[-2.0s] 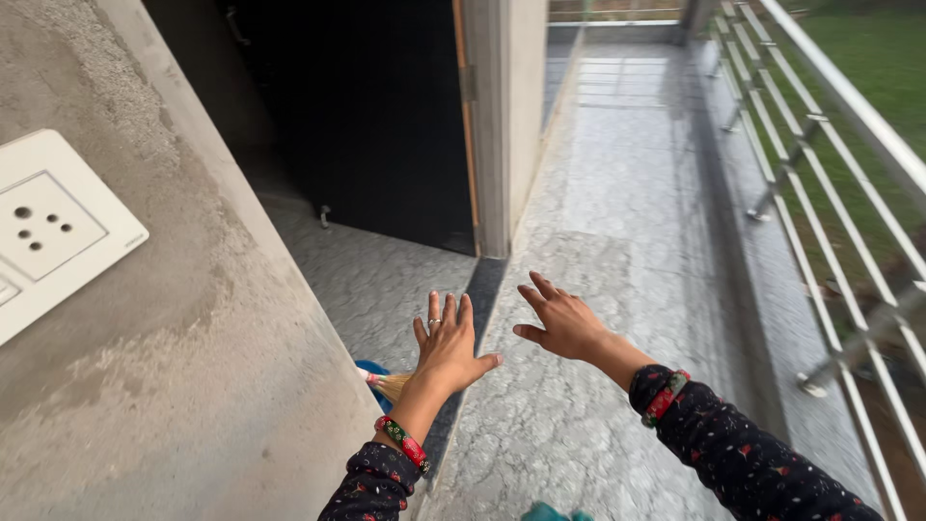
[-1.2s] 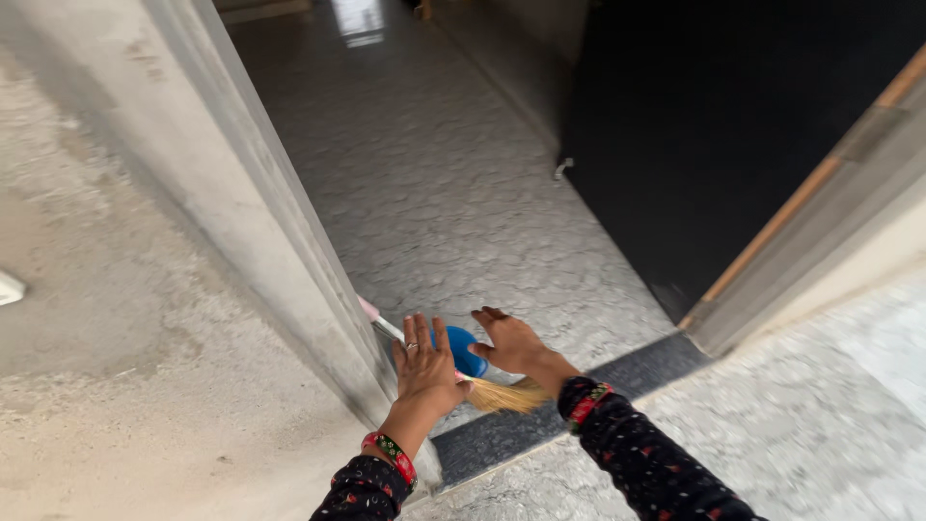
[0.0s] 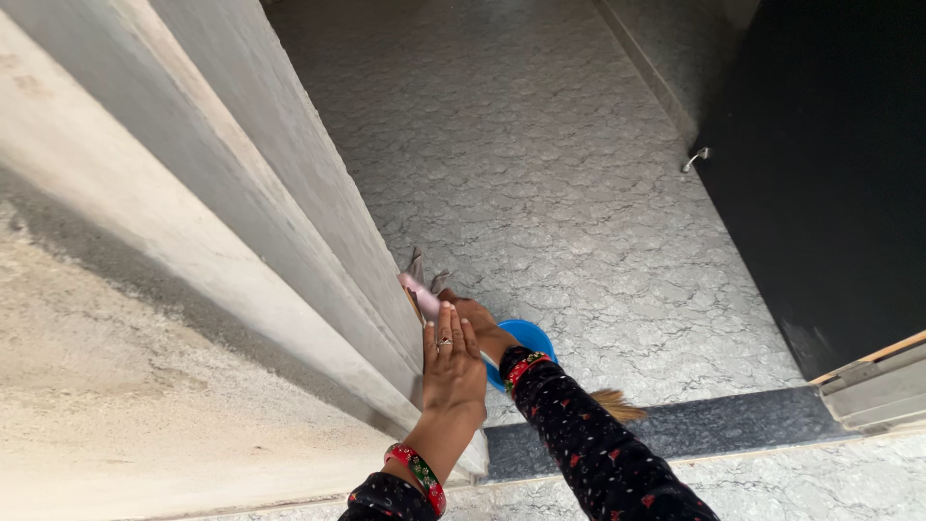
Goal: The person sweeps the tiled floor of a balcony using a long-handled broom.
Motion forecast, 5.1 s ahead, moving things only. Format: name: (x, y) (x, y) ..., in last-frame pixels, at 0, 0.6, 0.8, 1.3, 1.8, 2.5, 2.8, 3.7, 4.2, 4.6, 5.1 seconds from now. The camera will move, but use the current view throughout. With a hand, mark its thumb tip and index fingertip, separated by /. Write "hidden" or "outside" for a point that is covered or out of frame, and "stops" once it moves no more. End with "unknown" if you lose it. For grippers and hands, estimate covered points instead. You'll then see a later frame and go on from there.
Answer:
grass broom with pink and metal handle: (489, 360) (546, 347) (542, 339) (526, 312) (503, 354) (474, 384) (464, 414) (395, 442) (258, 488) (166, 494) outside
left hand: (467, 376)/(461, 317) (582, 314)/(517, 276) (577, 277)/(560, 279) (583, 303)/(567, 290) (524, 357)/(503, 322) (468, 371)/(439, 349) (446, 389)/(426, 371) (388, 436)/(347, 423) (275, 513)/(236, 511) outside outside
right hand: (437, 317)/(443, 307) (527, 314)/(540, 295) (547, 313)/(548, 298) (514, 314)/(507, 322) (519, 356)/(519, 357) (448, 328)/(464, 352) (448, 359)/(468, 376) (417, 404)/(423, 425) (245, 487)/(260, 489) (102, 496)/(123, 494) outside

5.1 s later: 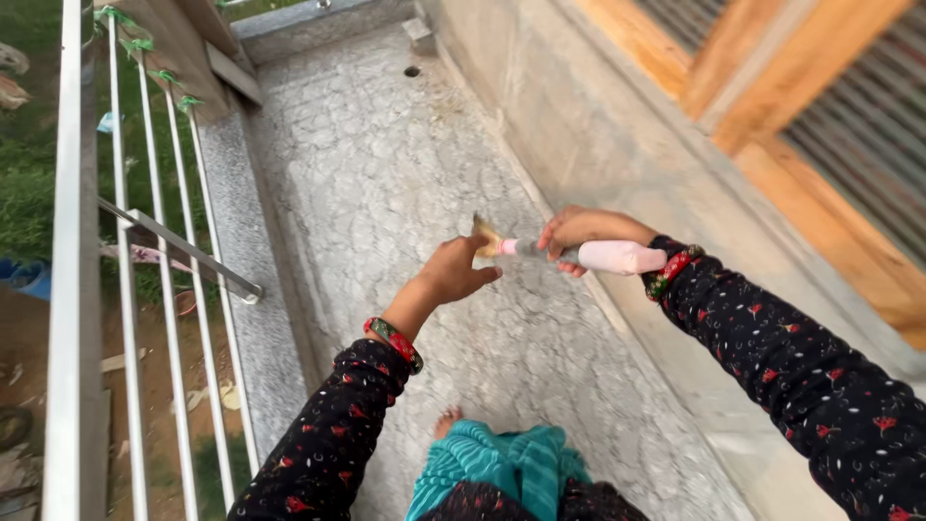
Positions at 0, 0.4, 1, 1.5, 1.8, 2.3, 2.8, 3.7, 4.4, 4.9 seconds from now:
grass broom with pink and metal handle: (521, 247) (473, 167) (461, 57) (437, 9) outside outside (418, 9) outside (388, 25) outside
left hand: (497, 275)/(486, 247) (469, 205)/(457, 178) (452, 84)/(439, 72) (418, 50)/(405, 44) (402, 14)/(390, 10) outside outside outside outside/(366, 1) (381, 12)/(363, 14)
right hand: (549, 252)/(544, 250) (507, 171)/(501, 169) (488, 57)/(489, 60) (458, 16)/(471, 19) outside (438, 12)/(440, 12) (435, 30)/(436, 33) (419, 9)/(418, 9) (434, 27)/(425, 30) (440, 5)/(438, 5)

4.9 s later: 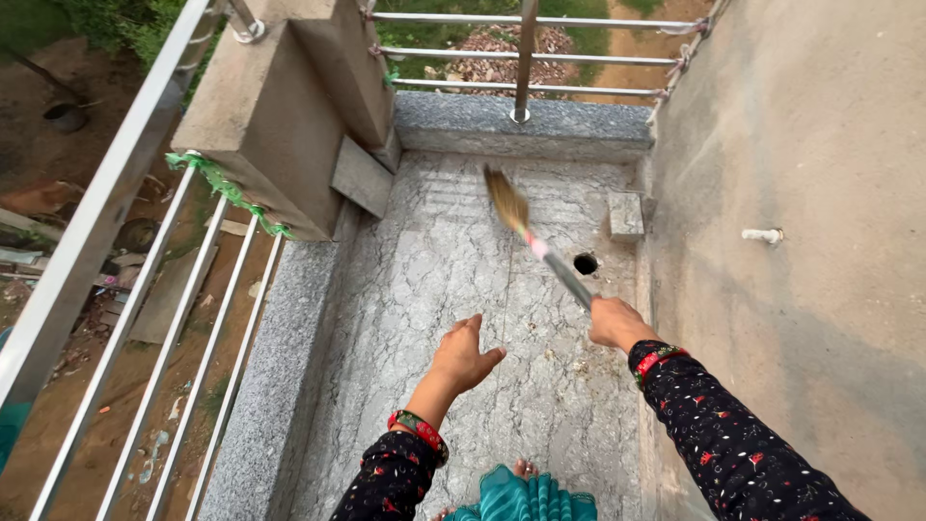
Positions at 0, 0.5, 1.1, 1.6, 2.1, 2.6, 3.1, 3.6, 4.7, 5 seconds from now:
grass broom with pink and metal handle: (543, 252) (487, 299) (476, 302) (451, 317) (438, 347) (430, 297) (472, 350) (440, 297) (514, 275) (522, 234)
left hand: (500, 353)/(473, 315) (482, 367)/(452, 333) (438, 403)/(403, 370) (441, 387)/(410, 352) (424, 389)/(392, 355) (416, 385)/(387, 354) (425, 383)/(395, 349) (428, 377)/(400, 343) (472, 322)/(459, 286) (471, 285)/(462, 245)
right hand: (603, 330)/(599, 308) (626, 316)/(588, 297) (558, 332)/(555, 324) (589, 303)/(559, 280) (536, 353)/(524, 341) (582, 277)/(532, 260) (576, 361)/(549, 340) (585, 309)/(539, 283) (616, 334)/(584, 302) (568, 318)/(552, 288)

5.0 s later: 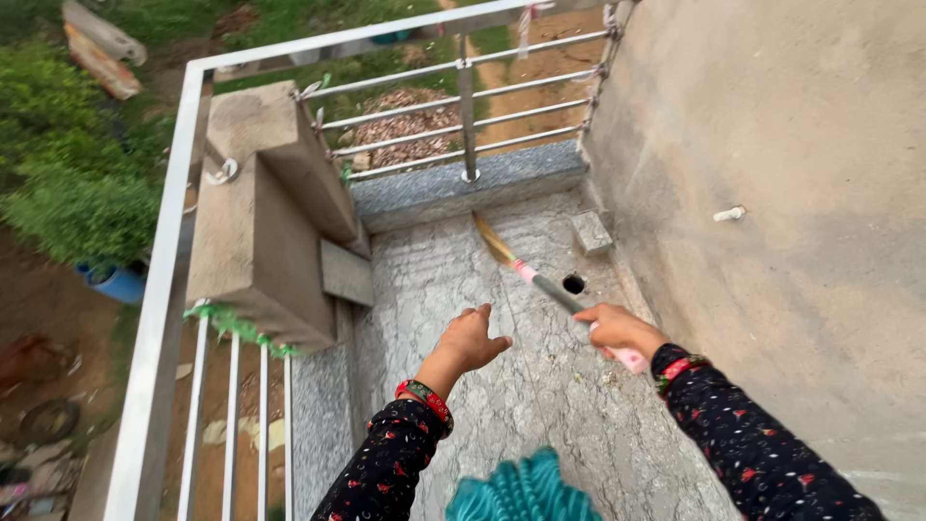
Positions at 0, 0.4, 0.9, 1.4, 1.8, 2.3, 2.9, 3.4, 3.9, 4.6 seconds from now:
grass broom with pink and metal handle: (531, 276) (513, 289) (547, 235) (523, 230) (520, 226) (519, 222) (505, 216) (542, 284) (565, 312) (560, 305)
left hand: (508, 342)/(483, 305) (503, 314)/(486, 284) (490, 269)/(479, 240) (474, 259)/(467, 231) (466, 251)/(460, 225) (461, 249)/(459, 224) (476, 255)/(479, 230) (497, 297)/(505, 269) (529, 348)/(542, 317) (528, 361)/(540, 330)
right hand: (603, 341)/(574, 317) (564, 336)/(547, 320) (542, 288)/(544, 273) (502, 268)/(508, 256) (487, 247)/(496, 240) (500, 242)/(511, 241) (494, 262)/(503, 250) (529, 327)/(537, 315) (549, 374)/(557, 353) (536, 377)/(548, 354)

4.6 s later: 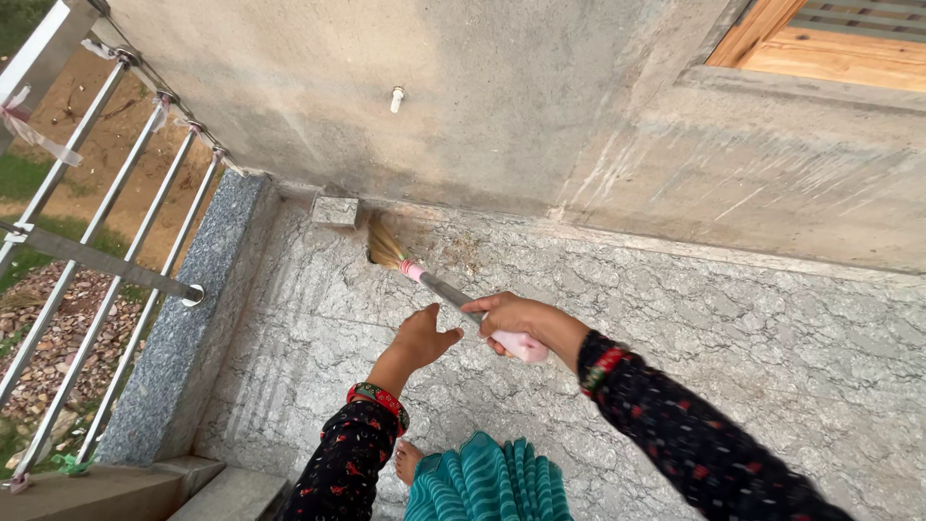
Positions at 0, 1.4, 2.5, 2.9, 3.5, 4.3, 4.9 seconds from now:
grass broom with pink and metal handle: (420, 275) (483, 289) (568, 318) (508, 308) (544, 347) (567, 345) (537, 328)
left hand: (460, 335)/(433, 306) (449, 349)/(420, 321) (484, 348)/(468, 314) (504, 366)/(497, 326) (490, 379)/(484, 336) (531, 400)/(526, 356) (486, 380)/(478, 339)
right hand: (483, 337)/(462, 311) (571, 347)/(542, 319) (628, 382)/(613, 358) (574, 421)/(561, 379) (578, 439)/(578, 405) (635, 492)/(621, 430) (569, 419)/(564, 396)

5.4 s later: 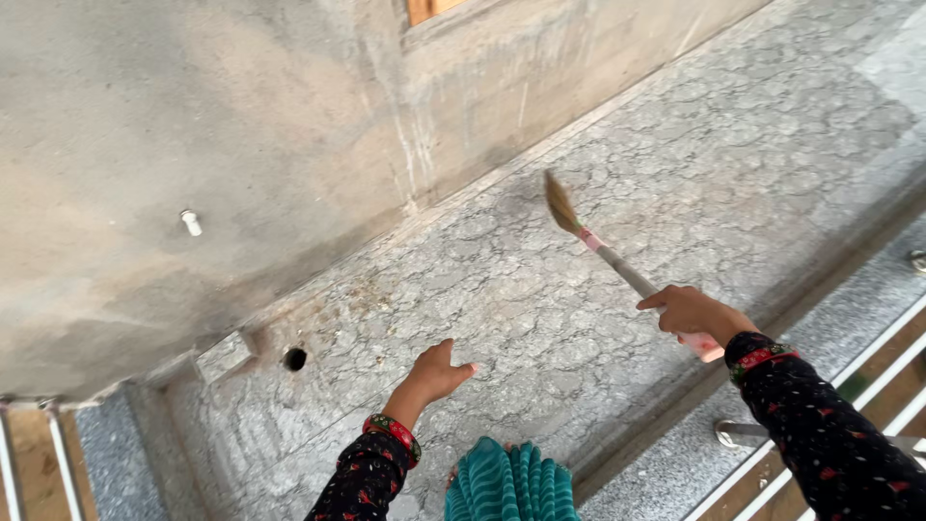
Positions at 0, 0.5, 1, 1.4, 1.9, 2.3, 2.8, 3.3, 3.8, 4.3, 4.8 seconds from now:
grass broom with pink and metal handle: (598, 247) (460, 308) (544, 282) (563, 250) (516, 348) (573, 316) (485, 388) (601, 346) (459, 367) (590, 365) (460, 331)
left hand: (474, 368)/(446, 341) (494, 363)/(465, 336) (484, 369)/(453, 344) (484, 367)/(458, 336) (453, 401)/(439, 363) (445, 413)/(431, 373) (455, 419)/(441, 376) (440, 419)/(425, 379) (433, 420)/(418, 380) (412, 428)/(395, 390) (385, 437)/(369, 399)
right hand: (666, 324)/(640, 306) (571, 342)/(543, 335) (617, 341)/(601, 329) (653, 338)/(618, 311) (612, 431)/(589, 411) (639, 424)/(618, 388) (600, 460)/(567, 438) (673, 444)/(652, 413) (567, 449)/(533, 425) (672, 458)/(650, 423) (604, 403)/(562, 379)

